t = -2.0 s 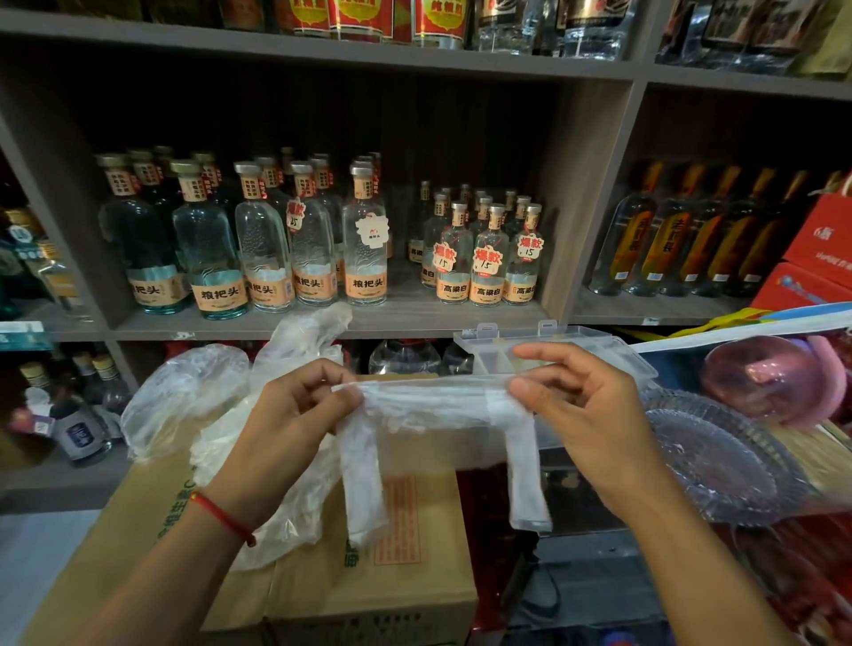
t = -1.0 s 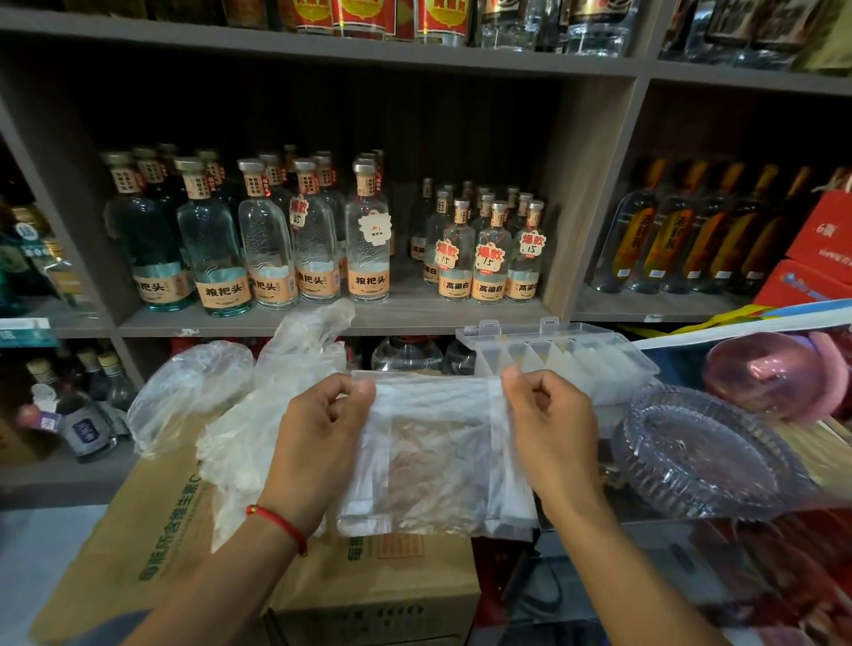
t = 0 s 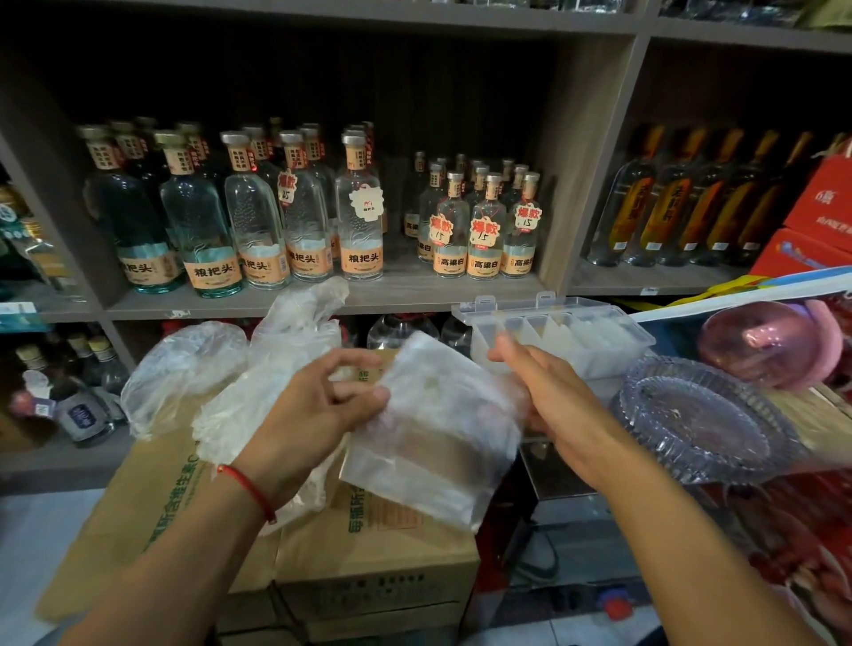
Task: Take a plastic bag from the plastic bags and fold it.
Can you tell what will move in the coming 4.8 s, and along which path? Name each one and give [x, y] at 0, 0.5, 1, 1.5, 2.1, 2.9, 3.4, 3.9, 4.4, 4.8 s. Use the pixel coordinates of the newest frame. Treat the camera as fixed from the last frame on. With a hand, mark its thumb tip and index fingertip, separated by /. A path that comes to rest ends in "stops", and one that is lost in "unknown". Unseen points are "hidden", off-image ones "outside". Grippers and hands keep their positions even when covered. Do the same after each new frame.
translucent white plastic bag: [433, 429] [418, 416] [427, 413] [429, 443] [464, 429] [467, 448] [465, 430] [458, 421] [446, 398] [448, 427]
left hand: [385, 392]/[382, 363] [360, 368]/[362, 360] [378, 392]/[380, 386] [406, 412]/[403, 416] [419, 426]/[417, 410] [418, 405]/[421, 396] [445, 428]/[444, 414] [431, 416]/[431, 429] [412, 409]/[414, 403] [396, 405]/[425, 397]
right hand: [501, 329]/[477, 352] [465, 379]/[462, 350] [481, 376]/[477, 374] [425, 411]/[431, 406] [465, 398]/[463, 393] [484, 376]/[478, 362] [446, 389]/[450, 380] [437, 420]/[438, 408] [471, 396]/[464, 369] [436, 400]/[435, 375]

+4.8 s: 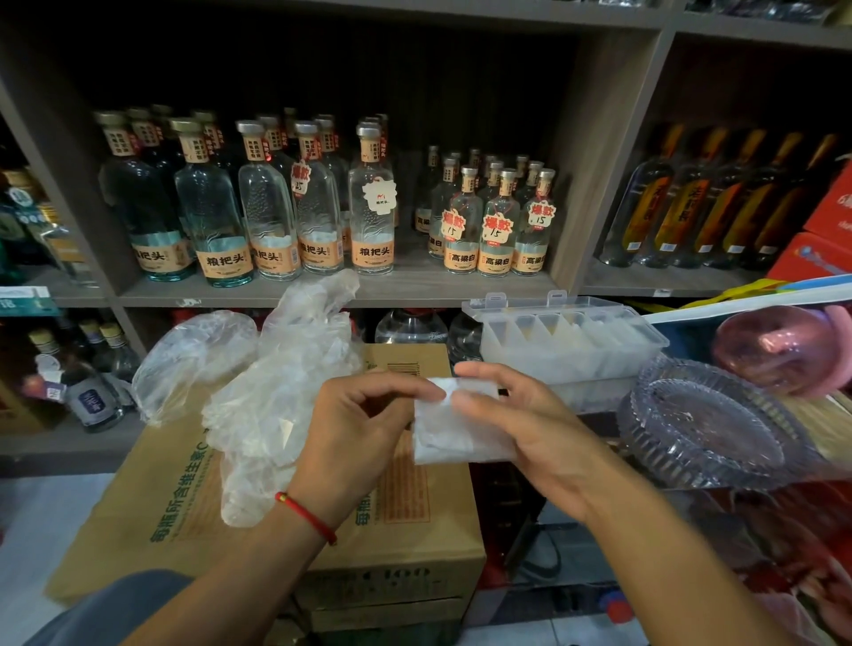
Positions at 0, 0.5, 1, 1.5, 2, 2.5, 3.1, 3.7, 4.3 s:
translucent white plastic bag: [459, 422] [467, 398] [443, 388] [430, 372] [430, 369] [426, 365] [457, 368] [461, 379] [480, 398]
left hand: [407, 399]/[437, 392] [446, 428]/[451, 399] [414, 355]/[415, 396] [406, 340]/[416, 371] [403, 339]/[413, 368] [394, 328]/[401, 362] [418, 345]/[430, 366] [429, 361]/[440, 382] [456, 354]/[498, 381]
right hand: [449, 395]/[447, 370] [456, 399]/[469, 346] [435, 363]/[455, 337] [444, 330]/[450, 380] [415, 331]/[417, 343] [429, 323]/[417, 339] [456, 328]/[453, 328] [484, 346]/[473, 336] [476, 358]/[474, 333]

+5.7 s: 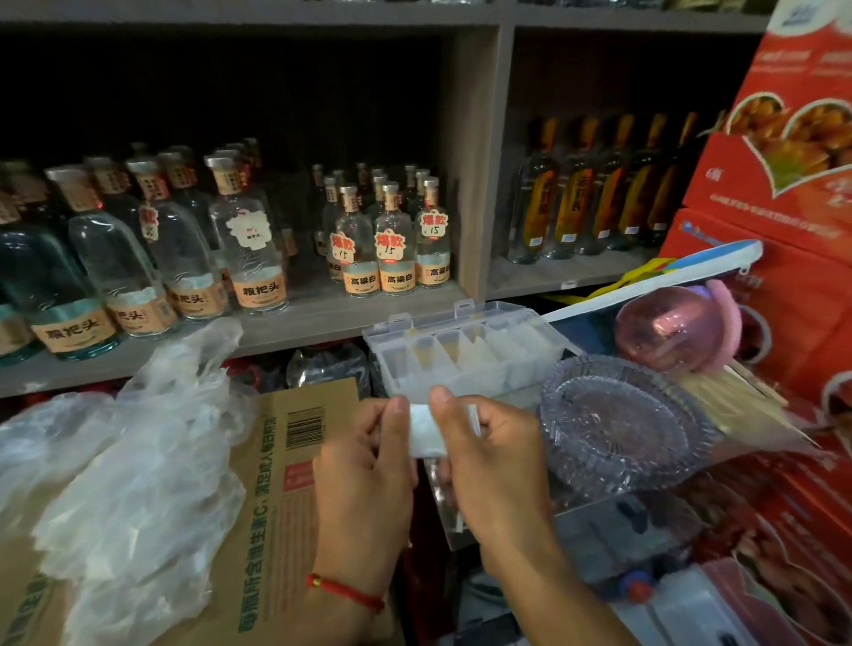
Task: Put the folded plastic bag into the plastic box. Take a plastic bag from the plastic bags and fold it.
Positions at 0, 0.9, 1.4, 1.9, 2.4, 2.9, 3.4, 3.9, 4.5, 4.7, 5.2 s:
translucent white plastic bag: [433, 429] [490, 340] [492, 336] [488, 340] [485, 347] [489, 345] hidden hidden hidden hidden hidden
translucent white plastic bag: [184, 366] [184, 366] [184, 366] [184, 366] [184, 366] [184, 366] [184, 366] [191, 375] [201, 291] [205, 381] [275, 476]
left hand: [401, 398]/[418, 430] [450, 298]/[452, 322] [481, 316]/[490, 315] [482, 319]/[490, 323] [446, 323]/[488, 323] [460, 335]/[481, 335] [311, 393]/[336, 365] [36, 514]/[40, 463] outside [64, 388]/[1, 315] [170, 442]/[173, 434]
right hand: [439, 386]/[426, 433] [501, 336]/[495, 336] [495, 322]/[498, 325] [489, 331]/[497, 327] [507, 340]/[500, 337] [499, 353]/[485, 352] [416, 348]/[399, 343] [160, 384]/[168, 349] [202, 280]/[187, 269] [199, 374]/[188, 366] [240, 441]/[269, 405]

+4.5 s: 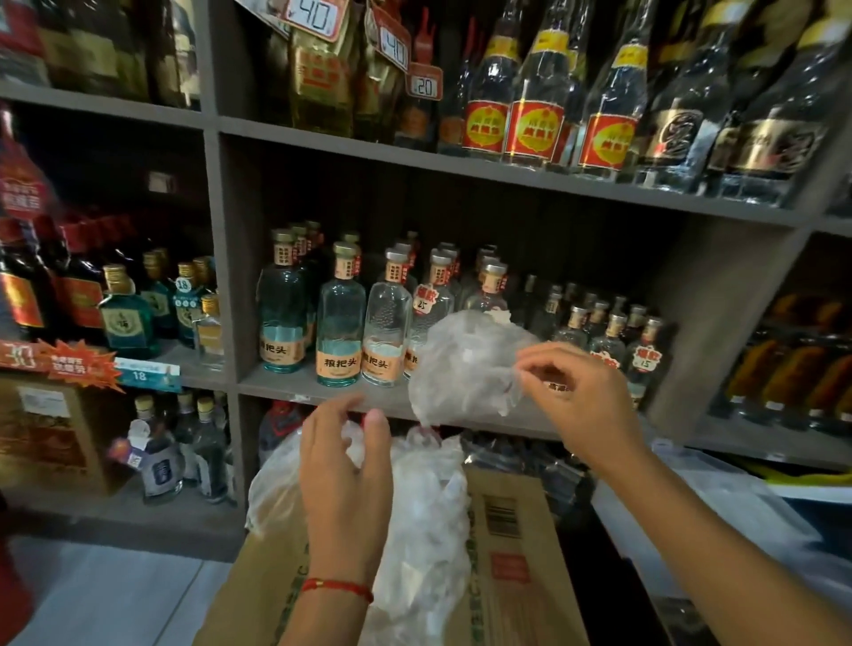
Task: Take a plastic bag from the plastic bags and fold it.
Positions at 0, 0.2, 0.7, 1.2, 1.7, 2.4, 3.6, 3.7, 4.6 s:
translucent white plastic bag: [469, 369] [487, 457] [540, 576] [549, 548] [582, 611] [507, 550] [477, 568] [481, 569] [503, 552]
left hand: [377, 405]/[365, 390] [484, 451]/[427, 374] [535, 522]/[531, 514] [486, 485]/[473, 538] [583, 549]/[596, 541] [485, 483]/[484, 493] [412, 466]/[419, 468] [419, 468]/[423, 470] [441, 479]/[452, 497]
right hand: [522, 376]/[515, 365] [559, 469]/[550, 458] [616, 550]/[610, 517] [649, 520]/[646, 506] [629, 557]/[628, 527] [620, 574]/[620, 536] [687, 578]/[686, 557] [694, 569]/[692, 556] outside/[618, 527]

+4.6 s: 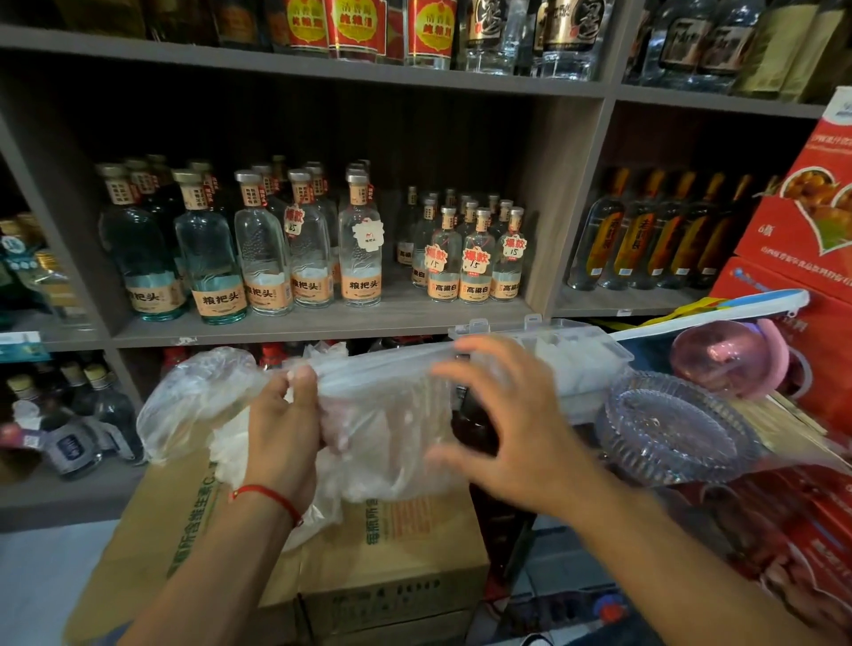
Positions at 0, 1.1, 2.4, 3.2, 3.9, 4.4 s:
translucent white plastic bag: [386, 424] [401, 427] [430, 434] [390, 428] [392, 438] [398, 429]
left hand: [304, 369]/[319, 383] [356, 376]/[352, 385] [344, 386]/[332, 388] [290, 343]/[290, 359] [350, 357]/[343, 365] [293, 337]/[306, 354]
right hand: [426, 444]/[433, 364] [478, 405]/[470, 372] [557, 373]/[547, 366] [525, 362]/[519, 360] [441, 377]/[443, 334] [423, 340]/[418, 350]

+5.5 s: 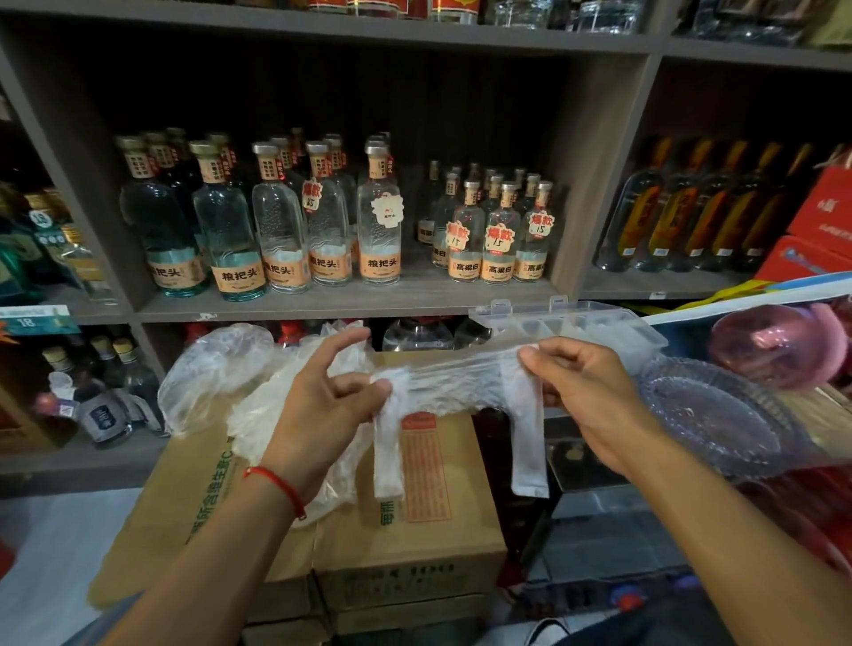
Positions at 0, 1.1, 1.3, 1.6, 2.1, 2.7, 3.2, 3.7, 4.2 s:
translucent white plastic bag: [457, 397] [450, 415] [441, 429] [445, 425] [432, 424] [463, 485] [412, 398] [416, 402] [419, 410]
left hand: [385, 385]/[373, 333] [376, 363]/[379, 366] [373, 362]/[376, 354] [369, 350]/[364, 396] [355, 345]/[366, 368] [430, 426]/[438, 381] [352, 370]/[342, 360] [371, 380]/[372, 355] [373, 383]/[372, 382]
right hand: [521, 353]/[517, 354] [522, 332]/[501, 341] [499, 351]/[492, 377] [494, 335]/[488, 367] [500, 324]/[505, 370] [461, 361]/[462, 386] [469, 375]/[488, 318] [475, 370]/[468, 351] [489, 370]/[491, 362]

